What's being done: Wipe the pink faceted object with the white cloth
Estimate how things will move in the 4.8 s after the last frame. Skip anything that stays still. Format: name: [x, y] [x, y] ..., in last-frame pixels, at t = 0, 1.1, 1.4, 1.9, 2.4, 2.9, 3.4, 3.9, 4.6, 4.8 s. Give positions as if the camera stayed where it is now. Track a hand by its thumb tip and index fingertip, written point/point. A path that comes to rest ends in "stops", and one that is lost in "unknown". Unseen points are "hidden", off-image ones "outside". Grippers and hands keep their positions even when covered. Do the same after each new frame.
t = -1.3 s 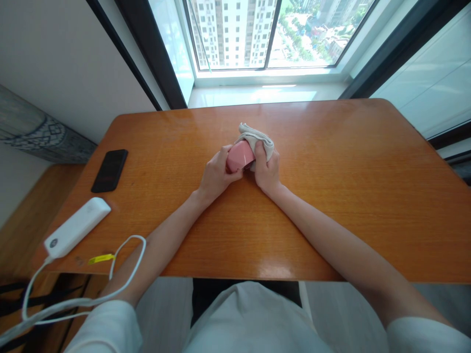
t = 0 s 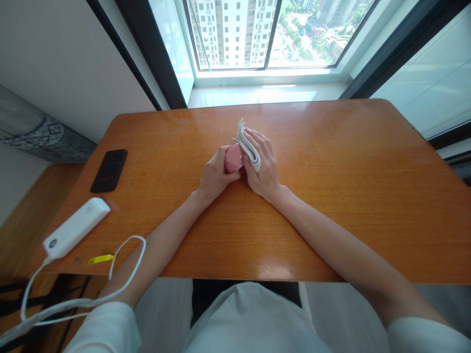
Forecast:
white cloth: [248, 147] [244, 148] [244, 148] [245, 148] [247, 145] [252, 145] [257, 141] [260, 140] [265, 139] [259, 144]
pink faceted object: [235, 158] hidden hidden hidden [233, 161] [237, 158] [240, 156] [243, 155] [245, 155] [245, 159]
left hand: [238, 171]/[233, 152] [235, 162]/[234, 155] [236, 162]/[234, 154] [237, 163]/[234, 151] [244, 167]/[235, 152] [238, 170]/[235, 150] [238, 170]/[235, 150] [239, 170]/[234, 151] [247, 174]/[239, 147] [246, 175]/[243, 153]
right hand: [245, 159]/[239, 133] [226, 176]/[217, 149] [227, 176]/[218, 149] [229, 172]/[222, 146] [240, 160]/[231, 141] [251, 152]/[241, 134] [256, 145]/[247, 136] [264, 138]/[250, 145] [263, 145]/[256, 134] [253, 154]/[248, 135]

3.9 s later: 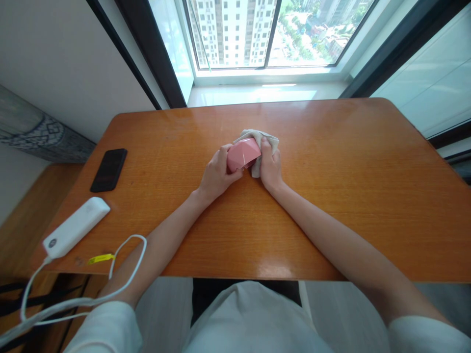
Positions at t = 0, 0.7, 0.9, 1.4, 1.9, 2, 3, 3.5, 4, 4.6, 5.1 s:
white cloth: [260, 139] [265, 138] [259, 143] [254, 144] [250, 146] [250, 146] [264, 138] [265, 140] [250, 147] [245, 148] [249, 144]
pink faceted object: [243, 154] [245, 154] [245, 158] [236, 162] [230, 168] [231, 168] [246, 154] [246, 154] hidden hidden [237, 161]
left hand: [239, 169]/[234, 151] [247, 174]/[239, 146] [246, 174]/[243, 152] [243, 175]/[239, 150] [242, 173]/[233, 162] [241, 173]/[233, 162] [246, 170]/[236, 157] [245, 170]/[236, 156] [244, 168]/[237, 156] [240, 166]/[233, 164] [244, 172]/[236, 160]
right hand: [264, 137]/[250, 145] [263, 144]/[256, 133] [253, 153]/[248, 134] [236, 162]/[231, 140] [233, 168]/[226, 145] [234, 166]/[227, 144] [271, 134]/[257, 143] [273, 134]/[258, 144] [236, 170]/[230, 143] [228, 176]/[219, 151] [244, 157]/[236, 136]

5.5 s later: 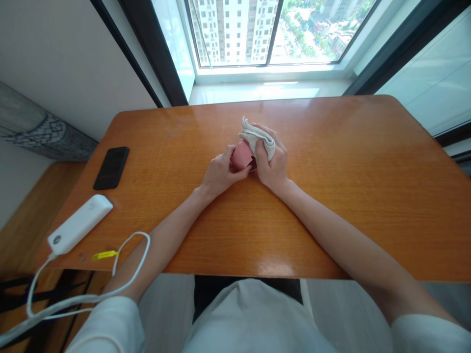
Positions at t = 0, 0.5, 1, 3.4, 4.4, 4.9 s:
white cloth: [258, 136] [265, 135] [267, 138] [243, 149] [252, 142] [260, 136]
left hand: [248, 168]/[239, 154] [251, 167]/[239, 154] [249, 168]/[238, 154] [239, 166]/[236, 166] [247, 170]/[240, 156] [251, 169]/[241, 151]
right hand: [259, 142]/[248, 130] [273, 131]/[258, 139] [275, 130]/[261, 139] [229, 178]/[220, 152] [248, 154]/[239, 134] [263, 141]/[252, 132]

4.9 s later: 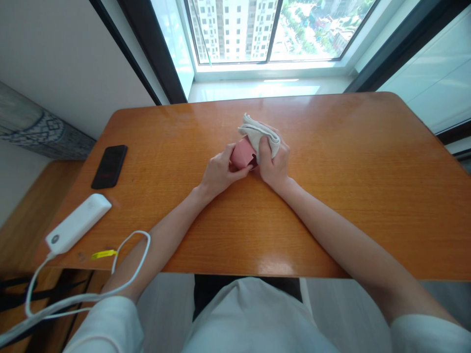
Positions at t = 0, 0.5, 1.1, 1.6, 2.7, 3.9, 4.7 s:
white cloth: [260, 133] [265, 135] [266, 136] [254, 141] [242, 146] [258, 133] [265, 134]
left hand: [251, 167]/[240, 150] [251, 167]/[239, 151] [251, 168]/[239, 150] [248, 168]/[239, 149] [237, 161]/[234, 162] [248, 166]/[238, 150] [252, 175]/[238, 156]
right hand: [263, 139]/[251, 130] [275, 130]/[261, 141] [275, 129]/[260, 141] [252, 156]/[245, 132] [229, 174]/[215, 153] [258, 137]/[250, 127] [266, 140]/[255, 130]

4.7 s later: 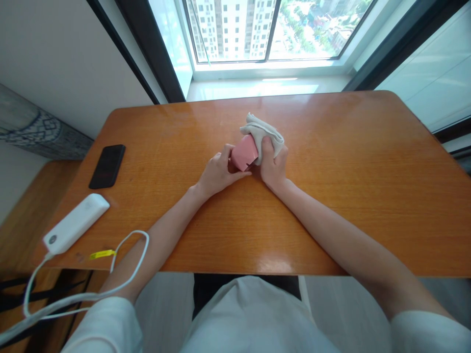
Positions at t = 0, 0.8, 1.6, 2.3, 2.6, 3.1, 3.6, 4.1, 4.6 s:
white cloth: [263, 133] [244, 146] [257, 135] [256, 136] [244, 145] [254, 138] [261, 136] [242, 145] [249, 142]
pink faceted object: [244, 153] [234, 160] [240, 154] [239, 155] [228, 168] [238, 157] [242, 153] [228, 168] [237, 159]
left hand: [251, 174]/[236, 155] [243, 172]/[237, 152] [250, 170]/[241, 143] [250, 173]/[239, 142] [242, 171]/[235, 160] [250, 171]/[239, 144] [251, 173]/[239, 143] [241, 170]/[234, 162] [250, 170]/[239, 147]
right hand: [264, 139]/[254, 129] [238, 161]/[234, 135] [262, 137]/[249, 135] [257, 146]/[248, 130] [232, 169]/[227, 143] [255, 143]/[245, 132] [264, 136]/[251, 135] [231, 171]/[224, 147] [249, 149]/[239, 132]

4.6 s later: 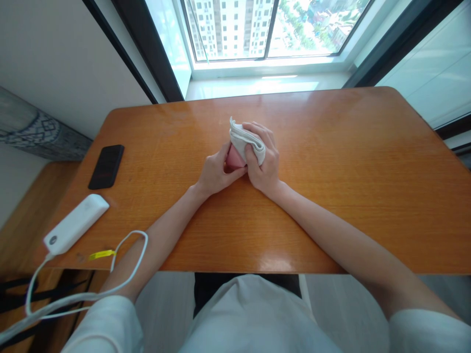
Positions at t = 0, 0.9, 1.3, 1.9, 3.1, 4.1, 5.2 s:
white cloth: [247, 140] [255, 134] [240, 144] [254, 134] [246, 144] [261, 135] [259, 132]
pink faceted object: [235, 158] [238, 154] [226, 167] [238, 153] [234, 167] [243, 150] [242, 151]
left hand: [249, 169]/[238, 146] [249, 170]/[237, 140] [239, 168]/[231, 162] [250, 169]/[238, 141] [248, 175]/[242, 160] [250, 169]/[239, 146] [248, 168]/[238, 146]
right hand: [248, 147]/[237, 131] [255, 144]/[246, 128] [228, 171]/[220, 146] [260, 137]/[246, 132] [237, 164]/[229, 143] [272, 124]/[257, 136] [268, 129]/[252, 134]

